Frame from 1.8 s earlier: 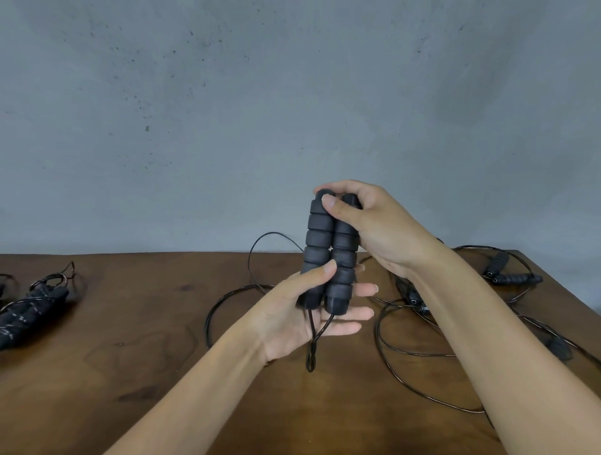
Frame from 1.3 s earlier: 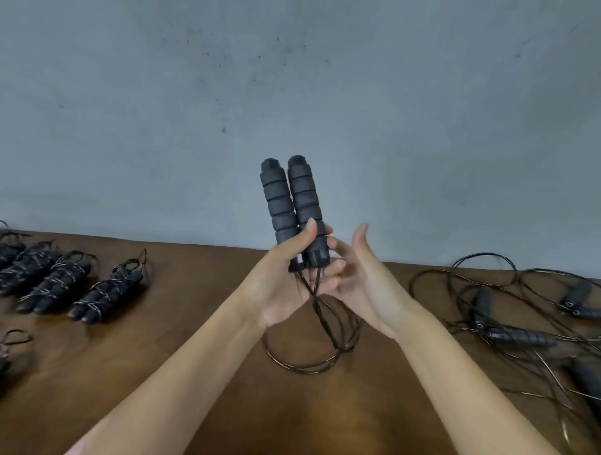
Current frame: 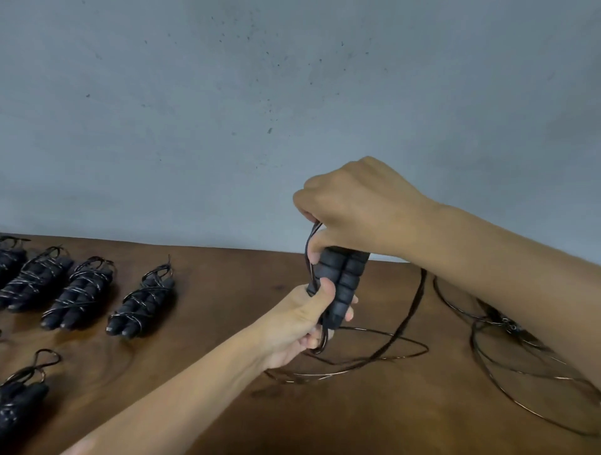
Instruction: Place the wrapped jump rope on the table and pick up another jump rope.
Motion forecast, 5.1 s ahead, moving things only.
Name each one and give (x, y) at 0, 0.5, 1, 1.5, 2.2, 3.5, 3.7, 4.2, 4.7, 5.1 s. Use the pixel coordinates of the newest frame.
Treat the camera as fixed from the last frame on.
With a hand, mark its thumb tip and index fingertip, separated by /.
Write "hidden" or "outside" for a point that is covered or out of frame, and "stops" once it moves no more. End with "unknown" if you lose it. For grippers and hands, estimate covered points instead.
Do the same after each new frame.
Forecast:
black jump rope with foam handles: (338, 280) (371, 295) (289, 234) (243, 230) (301, 264) (347, 292) (329, 267) (285, 242) (293, 250) (314, 274)
left hand: (332, 272)/(357, 300) (367, 334)/(351, 345) (310, 258)/(307, 273) (264, 241)/(264, 247) (288, 277)/(295, 305) (335, 316)/(328, 314) (329, 283)/(329, 302) (293, 244)/(303, 262) (302, 253)/(305, 263) (322, 274)/(322, 296)
right hand: (301, 246)/(320, 212) (302, 277)/(314, 250) (309, 260)/(309, 285) (313, 287)/(322, 307) (307, 282)/(306, 291) (320, 269)/(349, 269) (335, 258)/(345, 282) (347, 268)/(356, 288) (344, 269)/(357, 285) (338, 255)/(331, 265)

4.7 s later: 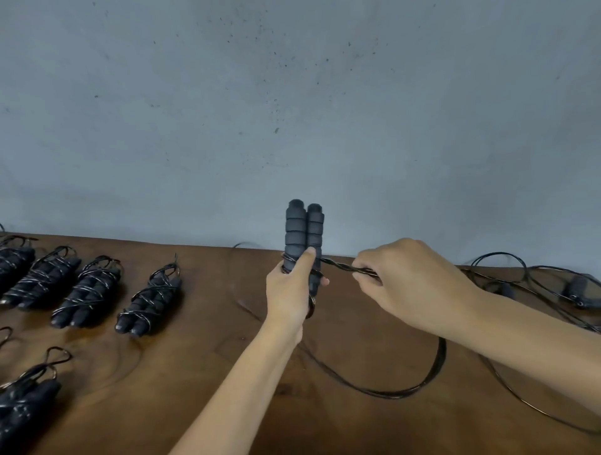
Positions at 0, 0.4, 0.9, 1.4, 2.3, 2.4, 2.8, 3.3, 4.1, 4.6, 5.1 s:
black jump rope with foam handles: (302, 249) (323, 272) (353, 300) (339, 270) (303, 250) (305, 252) (339, 265) (361, 278) (320, 261) (331, 260) (366, 266)
left hand: (311, 252)/(314, 261) (331, 272)/(330, 294) (359, 318)/(332, 320) (339, 279)/(342, 292) (306, 244)/(314, 262) (311, 245)/(316, 266) (349, 275)/(332, 293) (362, 300)/(351, 299) (316, 254)/(334, 277) (337, 256)/(340, 279) (372, 280)/(347, 289)
right hand: (354, 268)/(367, 283) (348, 253)/(341, 263) (329, 273)/(341, 274) (365, 260)/(380, 270) (387, 239)/(374, 245) (388, 236)/(371, 236) (365, 229)/(352, 233) (359, 233)/(355, 234) (389, 240)/(378, 243) (416, 226)/(391, 229) (392, 220)/(376, 226)

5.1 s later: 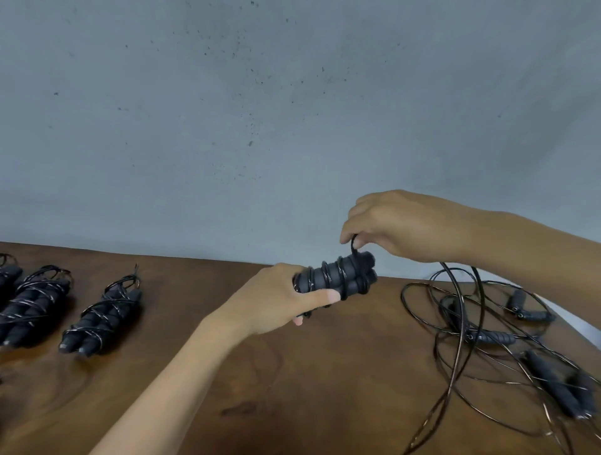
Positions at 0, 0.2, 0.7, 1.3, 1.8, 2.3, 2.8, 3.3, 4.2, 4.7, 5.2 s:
black jump rope with foam handles: (333, 280) (334, 289) (301, 276) (286, 273) (312, 281) (335, 295) (341, 322) (327, 309) (271, 260) (284, 270) (290, 280)
left hand: (338, 293)/(315, 303) (333, 308)/(327, 304) (298, 283)/(303, 314) (285, 268)/(294, 289) (318, 284)/(307, 311) (340, 311)/(306, 317) (336, 345)/(321, 321) (326, 341)/(306, 283) (271, 269)/(281, 268) (294, 284)/(292, 282) (296, 290)/(309, 307)
right hand: (358, 236)/(344, 242) (350, 252)/(338, 250) (355, 241)/(347, 259) (360, 272)/(347, 271) (369, 245)/(358, 246) (356, 272)/(367, 282) (327, 286)/(325, 287) (313, 282)/(315, 280) (321, 276)/(310, 300) (311, 291)/(294, 307) (305, 316)/(287, 358)

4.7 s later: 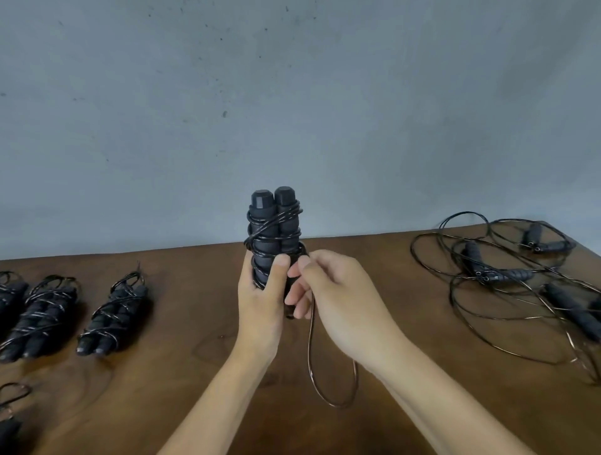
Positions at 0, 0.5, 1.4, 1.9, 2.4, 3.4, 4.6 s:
black jump rope with foam handles: (275, 242) (284, 252) (309, 258) (311, 291) (314, 333) (337, 323) (374, 329)
left hand: (288, 255)/(287, 253) (291, 261)/(311, 276) (304, 272)/(308, 270) (276, 229)/(330, 282) (370, 300)/(350, 309) (354, 273)/(351, 285) (390, 283)/(385, 295)
right hand: (307, 260)/(291, 279) (305, 287)/(292, 331) (334, 289)/(326, 325) (355, 306)/(369, 339) (353, 313)/(370, 334) (389, 284)/(379, 308) (479, 275)/(428, 273)

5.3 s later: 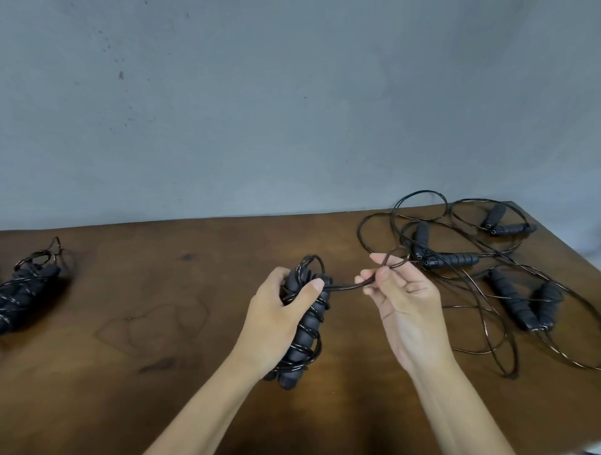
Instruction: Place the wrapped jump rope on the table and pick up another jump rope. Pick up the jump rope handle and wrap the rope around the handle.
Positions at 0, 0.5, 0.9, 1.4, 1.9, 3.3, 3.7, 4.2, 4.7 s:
black jump rope with foam handles: (300, 325) (342, 333) (351, 325) (335, 323) (320, 335) outside outside outside outside
left hand: (318, 280)/(311, 287) (334, 280)/(329, 278) (351, 277)/(336, 279) (345, 290)/(333, 287) (338, 305)/(326, 306) (87, 369)/(89, 384) outside outside (107, 341)/(121, 331)
right hand: (381, 269)/(372, 258) (369, 278)/(361, 266) (351, 278)/(350, 275) (341, 253)/(343, 265) (340, 241)/(337, 250) (136, 337)/(120, 337) (39, 379)/(22, 381) (44, 382)/(28, 383) (178, 337)/(165, 336)

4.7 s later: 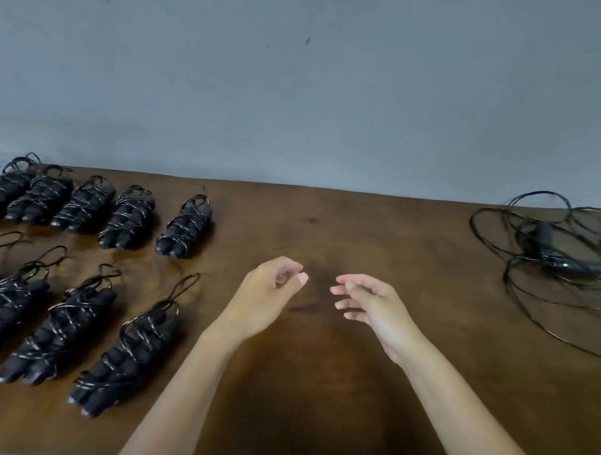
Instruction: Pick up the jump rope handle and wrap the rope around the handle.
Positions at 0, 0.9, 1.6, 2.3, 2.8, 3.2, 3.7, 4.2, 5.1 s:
black jump rope with foam handles: (554, 255) (554, 255) (554, 255) (557, 257) (576, 227) (563, 185) (574, 183) (554, 173) (478, 199)
left hand: (304, 274)/(305, 270) (542, 277)/(543, 278) (566, 267)/(560, 255) (564, 268)/(557, 256) (587, 241)/(586, 237) (583, 201)/(582, 209) outside outside (558, 220)/(536, 221)
right hand: (352, 284)/(338, 281) (599, 290)/(585, 283) (586, 286)/(568, 272) outside outside outside outside outside (516, 268)/(511, 267)

